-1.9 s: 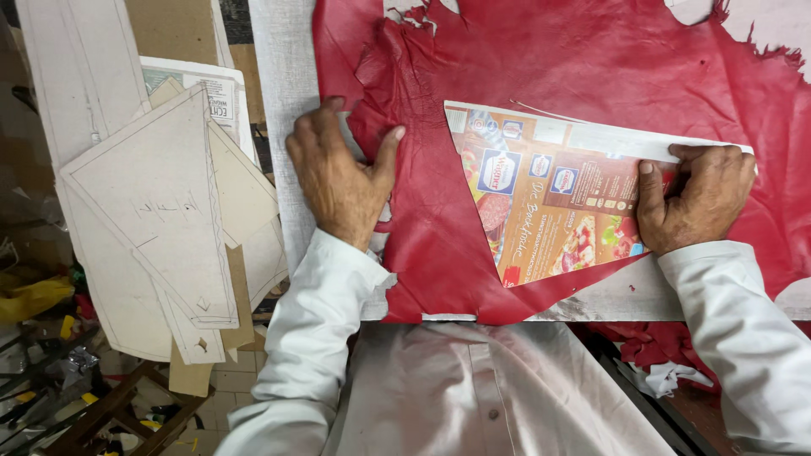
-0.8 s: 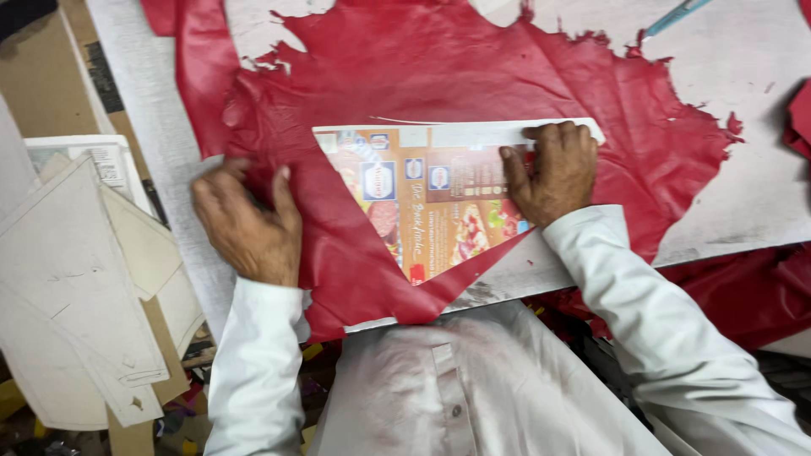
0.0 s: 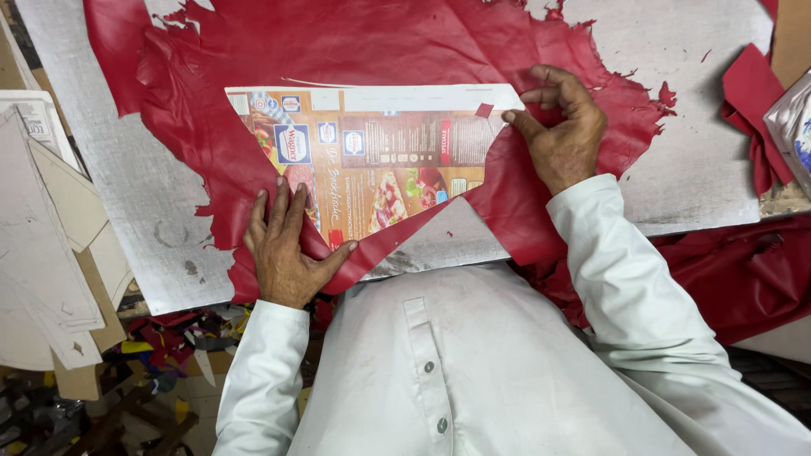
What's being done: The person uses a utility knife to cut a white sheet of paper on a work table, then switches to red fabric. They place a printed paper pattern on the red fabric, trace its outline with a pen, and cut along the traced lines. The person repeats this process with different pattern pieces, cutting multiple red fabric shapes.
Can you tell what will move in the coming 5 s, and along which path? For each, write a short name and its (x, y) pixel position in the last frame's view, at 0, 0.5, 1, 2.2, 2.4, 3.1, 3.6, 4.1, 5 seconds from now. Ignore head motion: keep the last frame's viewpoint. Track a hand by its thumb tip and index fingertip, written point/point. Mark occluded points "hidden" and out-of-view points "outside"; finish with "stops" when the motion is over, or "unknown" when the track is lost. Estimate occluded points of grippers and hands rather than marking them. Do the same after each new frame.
large angular printed cardboard pattern: (361, 149) (364, 148) (372, 151) (382, 152) stops
teal utility knife: outside outside outside outside outside outside outside (471, 136) outside
long curling red leather strip: (117, 51) (117, 51) (117, 51) (117, 51) (117, 51) (117, 51) (117, 51) (117, 51) (82, 3)
left hand: (353, 248)/(300, 187) (355, 247)/(300, 187) (354, 241)/(307, 188) (343, 220)/(339, 165) (343, 223)/(341, 167) (350, 215)/(339, 120) (355, 211)/(337, 80) (356, 211)/(327, 82) (377, 152)/(347, 88)
right hand: (507, 116)/(535, 73) (512, 109)/(522, 91) (515, 111)/(512, 99) outside outside (584, 11)/outside (627, 11)/(623, 2) (495, 142)/(493, 127) outside

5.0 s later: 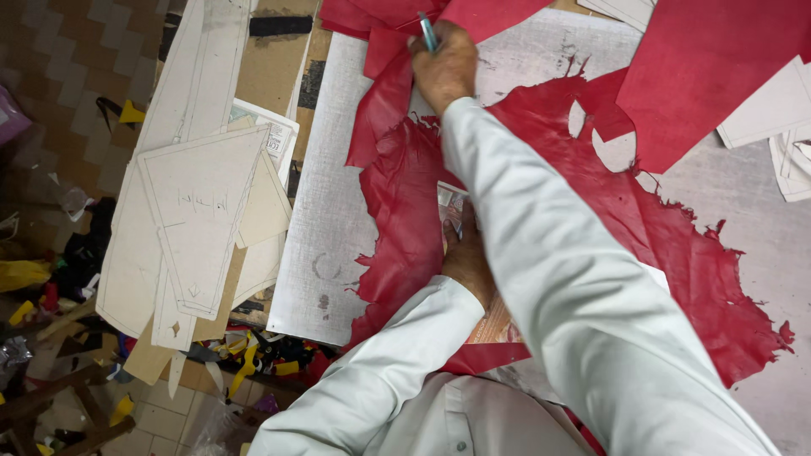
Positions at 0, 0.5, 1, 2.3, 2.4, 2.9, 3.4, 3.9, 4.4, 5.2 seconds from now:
cut red leather panel: (703, 63) (703, 63) (703, 63) (703, 63) (703, 63) (703, 63) (703, 63) (703, 63) (703, 63) (691, 97)
teal utility knife: (428, 34) (455, 20) (447, 37) hidden hidden (647, 339) (639, 324) (635, 329) (643, 326) (682, 123)
long curling red leather strip: (387, 95) (404, 70) (626, 73) stops
left hand: (507, 268)/(506, 210) (488, 267)/(502, 213) (488, 262)/(500, 212) (474, 320)/(491, 207) (474, 319)/(491, 206) (471, 316)/(487, 203) (475, 318)/(488, 206) (476, 321)/(488, 208) stops
right hand: (408, 24)/(418, 31) (427, 24)/outside (398, 72)/(430, 4) outside outside (599, 329)/(620, 302) (589, 324)/(616, 303) (585, 329)/(622, 300) (589, 326)/(616, 303) (659, 133)/(672, 118)

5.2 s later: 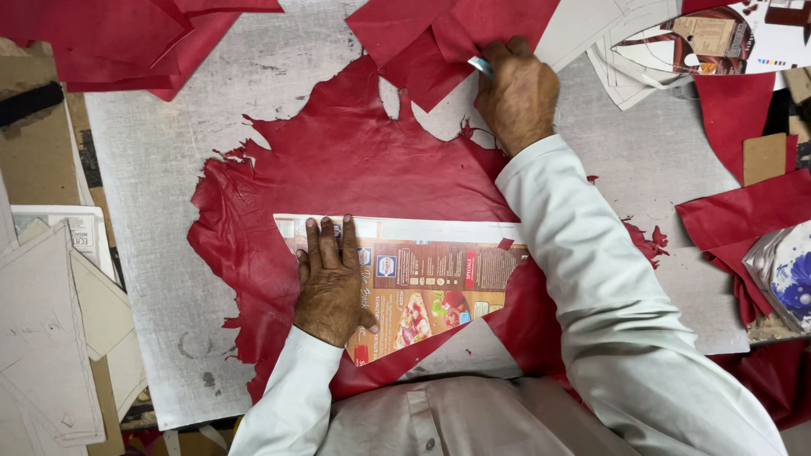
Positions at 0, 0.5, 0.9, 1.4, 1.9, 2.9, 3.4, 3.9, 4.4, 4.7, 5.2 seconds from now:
large ragged red leather hide: (399, 196) (399, 196) (399, 196) (399, 196) (399, 196) (399, 196) (399, 196) (435, 250) (442, 270) (403, 342) (459, 338)
large angular printed cardboard pattern: (399, 276) (399, 276) (399, 276) (399, 276) (306, 260) (104, 147) (111, 237) (78, 215) stops
cut red leather panel: (501, 25) (536, 115) (406, 318) (406, 278) (400, 272) (112, 141) (146, 166) (144, 139) stops
teal utility knife: (482, 66) (593, 252) (579, 397) (548, 313) (568, 322) (589, 219) (666, 254) (620, 405) (644, 394) (621, 385) (621, 372)
left hand: (374, 331)/(343, 216) (350, 283)/(399, 244) (344, 331)/(334, 290) (357, 333)/(313, 295) (354, 309)/(310, 281) (21, 232)/(12, 194) (57, 205)/(78, 187) (240, 296)/(211, 287) (214, 362)/(210, 365) outside (426, 297)/(395, 267)
right hand: (486, 73)/(492, 54) (534, 222)/(509, 212) (527, 354)/(495, 337) (514, 262)/(516, 234) (508, 261)/(509, 235) (567, 209)/(576, 177) (633, 243)/(652, 229) (561, 366)/(597, 358) (574, 351)/(580, 354) (561, 358)/(562, 344) (566, 330)/(589, 329)

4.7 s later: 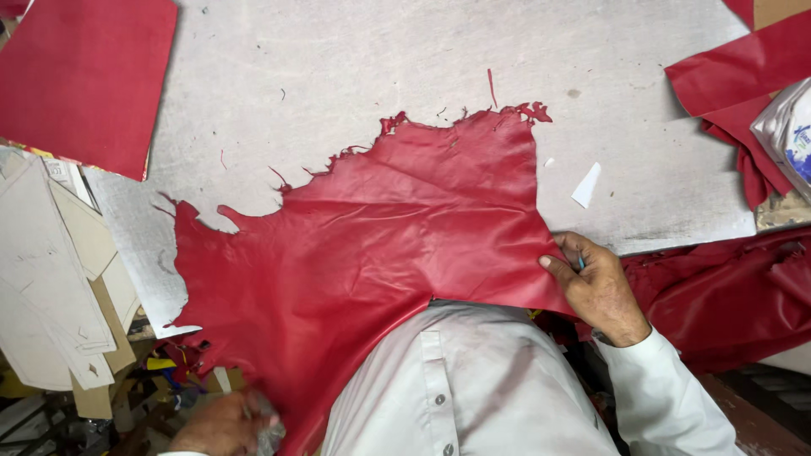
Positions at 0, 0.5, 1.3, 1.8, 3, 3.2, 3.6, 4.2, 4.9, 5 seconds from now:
large ragged red leather hide: (367, 247) (420, 241) (341, 206) (361, 185) (366, 180) stops
teal utility knife: (580, 261) (574, 232) (446, 87) (477, 100) (504, 22) stops
straight wide red leather strip: outside outside outside outside outside outside outside (159, 26) (165, 38) (165, 38)
left hand: (274, 380)/(262, 385) (393, 204)/(360, 177) (288, 195)/(269, 179) (294, 149)/(280, 150) (283, 146)/(268, 143) (283, 150)/(266, 146) (231, 131)/(240, 120) (112, 62)/outside (365, 207)/(342, 167) (368, 209)/(345, 170)
right hand: (544, 259)/(547, 246) (544, 227)/(571, 224) (433, 86)/(457, 77) (447, 104)/(490, 93) outside outside (294, 40)/(283, 29) outside outside outside

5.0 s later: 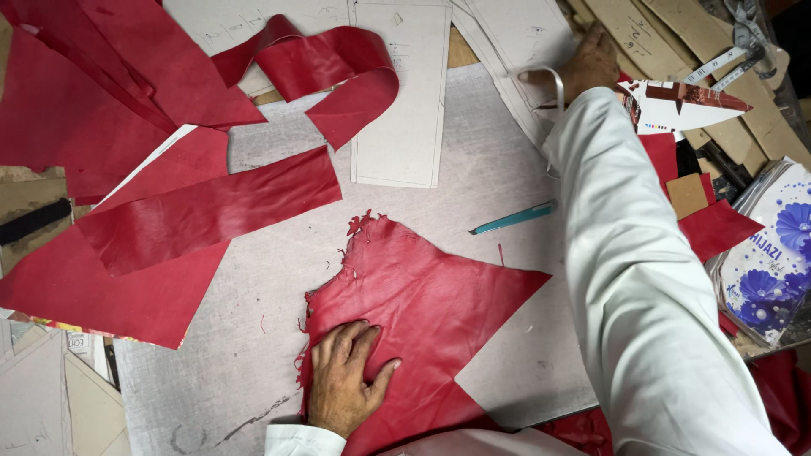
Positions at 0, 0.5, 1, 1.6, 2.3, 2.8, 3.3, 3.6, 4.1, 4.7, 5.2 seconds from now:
rectangular pattern card with diamond hole and printed back: (526, 32) (528, 42) (548, 129) (577, 250) (433, 312) (396, 325) (396, 325) (399, 323) (399, 322) (511, 333) (407, 332)
left hand: (396, 364)/(375, 327) (368, 442)/(339, 330) (365, 444)/(341, 326) (335, 399)/(317, 340) (390, 404)/(374, 367) (349, 400)/(334, 360) (346, 399)/(335, 363) (345, 398)/(338, 361) (352, 397)/(335, 355) (389, 453)/(384, 383) (346, 364)/(326, 347)
right hand: (518, 74)/(591, 0) (521, 101)/(594, 21) unknown

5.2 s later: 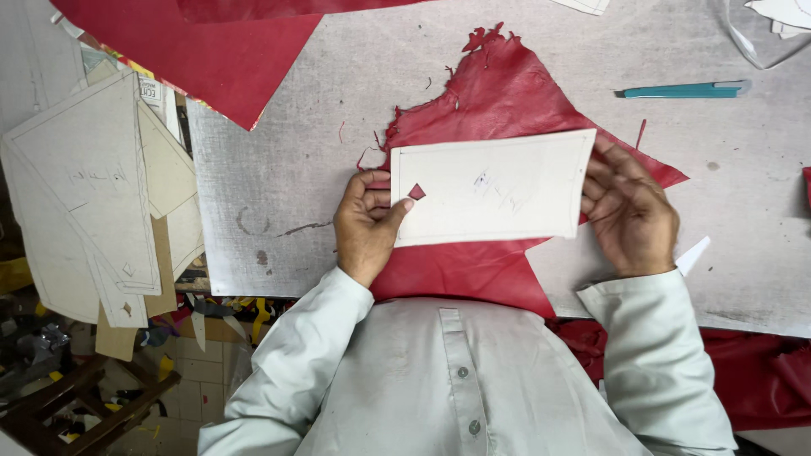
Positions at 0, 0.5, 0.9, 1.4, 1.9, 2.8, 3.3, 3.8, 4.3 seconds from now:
left hand: (413, 204)/(395, 180) (396, 196)/(392, 176) (392, 233)/(408, 226) (416, 257)/(405, 181) (428, 254)/(410, 175) (410, 245)/(408, 175) (415, 240)/(423, 168) (409, 228)/(418, 165) (403, 233)/(413, 169)
right hand: (612, 177)/(590, 142) (581, 174)/(614, 134) (583, 188)/(569, 179) (558, 222)/(571, 198) (576, 215)/(606, 194) (587, 209)/(594, 202) (588, 205)/(594, 194) outside outside

